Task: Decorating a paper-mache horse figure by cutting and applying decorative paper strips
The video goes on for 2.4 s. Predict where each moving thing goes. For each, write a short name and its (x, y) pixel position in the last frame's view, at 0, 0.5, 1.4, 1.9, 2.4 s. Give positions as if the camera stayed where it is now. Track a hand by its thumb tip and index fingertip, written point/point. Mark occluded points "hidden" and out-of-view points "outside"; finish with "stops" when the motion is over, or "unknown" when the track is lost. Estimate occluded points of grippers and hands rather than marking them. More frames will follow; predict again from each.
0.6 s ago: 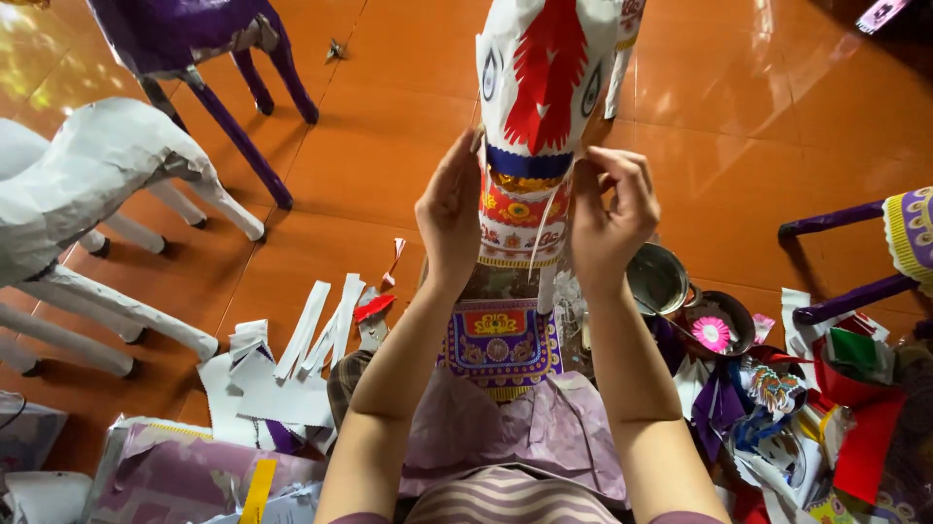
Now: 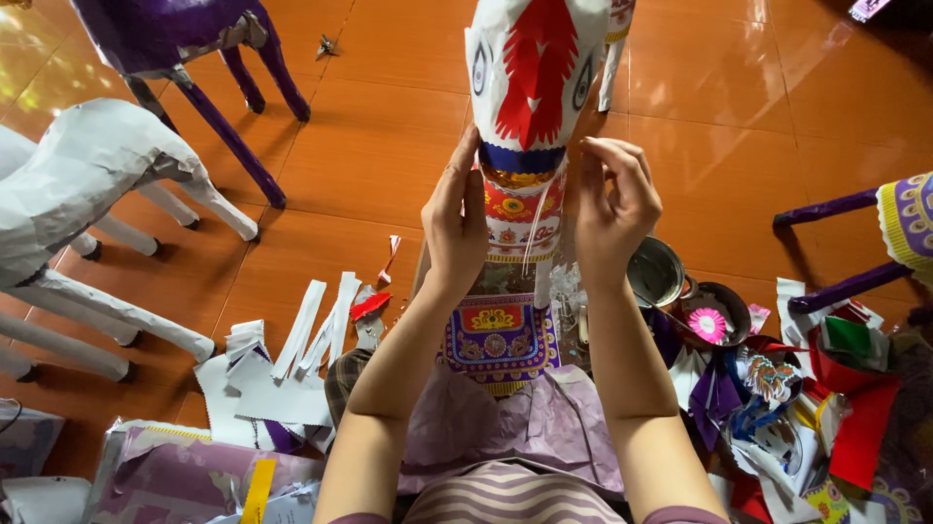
thin white paper strip: (535, 226) (536, 227) (471, 217) stops
left hand: (476, 173)/(474, 134) (474, 171)/(476, 131) (380, 284)/(383, 275) (412, 278)/(418, 273) (404, 277)/(408, 272)
right hand: (583, 151)/(583, 137) (569, 155)/(575, 134) (656, 343)/(657, 340) (646, 427)/(634, 415) (632, 345)/(642, 344)

